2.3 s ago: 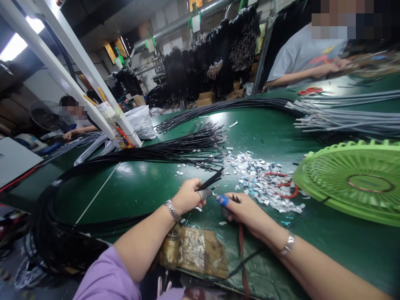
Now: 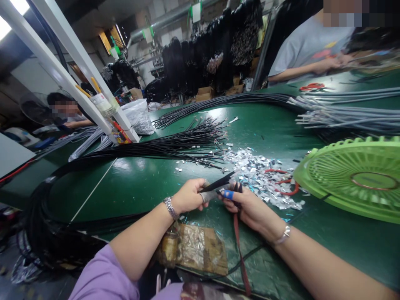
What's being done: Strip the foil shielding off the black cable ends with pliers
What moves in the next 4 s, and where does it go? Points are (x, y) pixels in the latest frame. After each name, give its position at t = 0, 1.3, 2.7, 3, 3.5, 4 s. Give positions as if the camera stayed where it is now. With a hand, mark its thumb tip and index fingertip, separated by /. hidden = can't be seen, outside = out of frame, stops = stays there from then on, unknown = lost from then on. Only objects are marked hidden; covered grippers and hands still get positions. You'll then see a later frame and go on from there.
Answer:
bunch of black cables: (211, 187) (193, 169) (207, 181) (209, 184) (205, 184) (208, 187)
small pliers with red strap: (238, 192) (230, 189) (232, 187) (234, 191) (239, 186) (237, 190)
left hand: (221, 197)/(211, 195) (209, 175)/(199, 181) (218, 191)/(209, 190) (219, 198)/(209, 195) (213, 195)/(204, 192) (212, 197)/(206, 196)
right hand: (220, 194)/(223, 193) (224, 190)/(216, 185) (216, 188)/(215, 189) (218, 196)/(219, 195) (222, 195)/(222, 187) (217, 194)/(220, 190)

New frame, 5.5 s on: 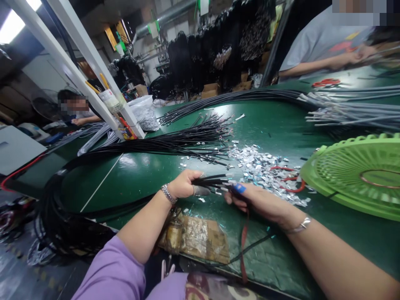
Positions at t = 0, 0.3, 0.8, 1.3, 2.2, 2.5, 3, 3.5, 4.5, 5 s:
bunch of black cables: (205, 182) (205, 184) (206, 182) (205, 182) (213, 182) (212, 180) (212, 178) (212, 177) (208, 173) (211, 176)
small pliers with red strap: (238, 194) (231, 199) (226, 198) (226, 198) (238, 185) (236, 186) (240, 180) (240, 181) (226, 183) (226, 183)
left hand: (213, 196)/(210, 189) (214, 200)/(207, 193) (213, 197)/(212, 189) (214, 196)/(213, 188) (218, 190)/(209, 192) (221, 190)/(211, 195) (221, 188)/(210, 188) (224, 187)/(214, 186) (218, 180)/(211, 182) (208, 181)/(209, 177)
right hand: (231, 185)/(228, 203) (227, 198)/(233, 212) (222, 197)/(232, 206) (226, 196)/(229, 206) (222, 183)/(223, 181) (229, 187)/(226, 185) (228, 175)/(225, 185) (224, 180)/(224, 186) (224, 182)/(219, 187) (221, 181)/(225, 193)

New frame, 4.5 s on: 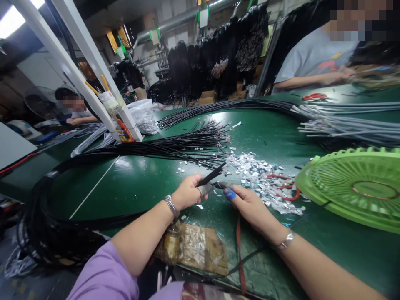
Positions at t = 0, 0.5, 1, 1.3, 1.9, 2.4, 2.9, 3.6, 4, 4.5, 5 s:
bunch of black cables: (206, 179) (210, 182) (203, 171) (203, 171) (211, 182) (210, 185) (210, 185) (211, 195) (210, 186) (208, 181) (212, 184)
small pliers with red strap: (225, 189) (225, 190) (224, 192) (224, 192) (234, 195) (235, 192) (234, 196) (232, 203) (237, 190) (250, 184) (237, 188)
left hand: (216, 186)/(209, 188) (207, 187)/(207, 183) (216, 183)/(206, 188) (213, 185)/(205, 189) (221, 194)/(212, 196) (214, 197)/(207, 196) (219, 196)/(209, 195) (220, 211)/(210, 205) (216, 195)/(209, 195) (211, 188)/(205, 190) (221, 194)/(210, 194)
right hand: (223, 188)/(217, 194) (220, 188)/(224, 199) (219, 190)/(213, 194) (220, 192)/(214, 194) (227, 196)/(221, 187) (219, 194)/(224, 189) (227, 197)/(222, 190) (224, 206)/(230, 202) (222, 198)/(230, 195) (230, 189)/(238, 190) (221, 187)/(223, 195)

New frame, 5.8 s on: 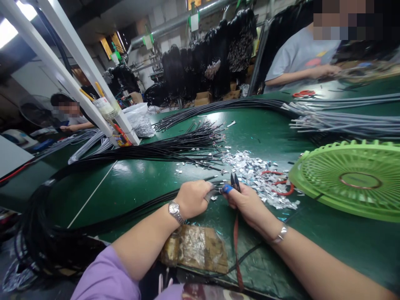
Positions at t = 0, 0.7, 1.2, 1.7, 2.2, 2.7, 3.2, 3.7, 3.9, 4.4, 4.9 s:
small pliers with red strap: (235, 184) (235, 188) (235, 185) (244, 183) (244, 183) (240, 184) (239, 186) (235, 184) (228, 190) (226, 192) (223, 193)
left hand: (211, 194)/(212, 193) (219, 188)/(214, 197) (206, 194)/(209, 192) (219, 187)/(207, 193) (222, 191)/(210, 193) (220, 194)/(211, 196) (214, 195)/(212, 195) (216, 182)/(209, 189) (213, 179)/(205, 186) (218, 182)/(207, 189) (217, 184)/(205, 190)
right hand: (218, 185)/(225, 191) (217, 190)/(220, 190) (219, 186)/(227, 192) (222, 184)/(224, 177) (221, 187)/(225, 187) (220, 192)/(226, 191) (220, 191)/(225, 195) (225, 182)/(223, 181) (221, 188)/(221, 191) (219, 191)/(219, 193) (218, 193)/(221, 199)

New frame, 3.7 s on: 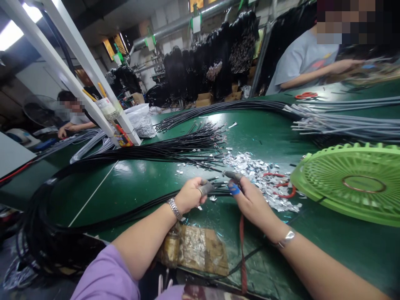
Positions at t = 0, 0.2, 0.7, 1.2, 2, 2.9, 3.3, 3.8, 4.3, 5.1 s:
small pliers with red strap: (236, 185) (229, 191) (227, 194) (224, 195) (223, 194) (229, 191) (228, 194) (228, 188) (233, 189) (229, 200)
left hand: (217, 183)/(210, 190) (214, 180)/(206, 187) (219, 183)/(208, 190) (219, 185)/(206, 191) (215, 181)/(205, 189) (221, 194)/(212, 198) (219, 193)/(212, 196) (222, 197)/(213, 199) (221, 207)/(215, 206) (222, 200)/(211, 200)
right hand: (227, 184)/(224, 182) (222, 189)/(222, 192) (221, 192)/(220, 194) (219, 194)/(223, 200) (215, 197)/(218, 203) (216, 196)/(220, 195) (219, 197)/(219, 196) (220, 188)/(218, 193) (217, 190)/(218, 188) (228, 202)/(222, 206)

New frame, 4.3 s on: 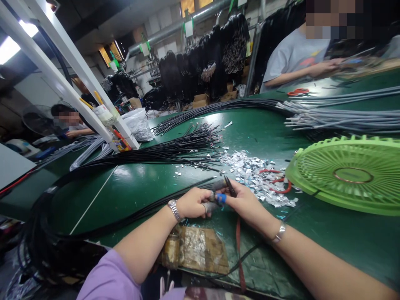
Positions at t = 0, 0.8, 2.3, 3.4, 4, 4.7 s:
bunch of black cables: (209, 192) (209, 192) (203, 186) (206, 185) (208, 192) (210, 189)
small pliers with red strap: (230, 188) (227, 199) (219, 197) (224, 192) (222, 198) (225, 201)
left hand: (220, 206)/(214, 206) (219, 199)/(209, 200) (209, 192)/(206, 191) (209, 190)/(205, 192) (223, 204)/(213, 205) (220, 195)/(209, 198)
right hand: (215, 190)/(215, 188) (226, 202)/(221, 205) (215, 195)/(214, 204) (217, 190)/(214, 190) (212, 194)/(216, 201) (223, 204)/(229, 209)

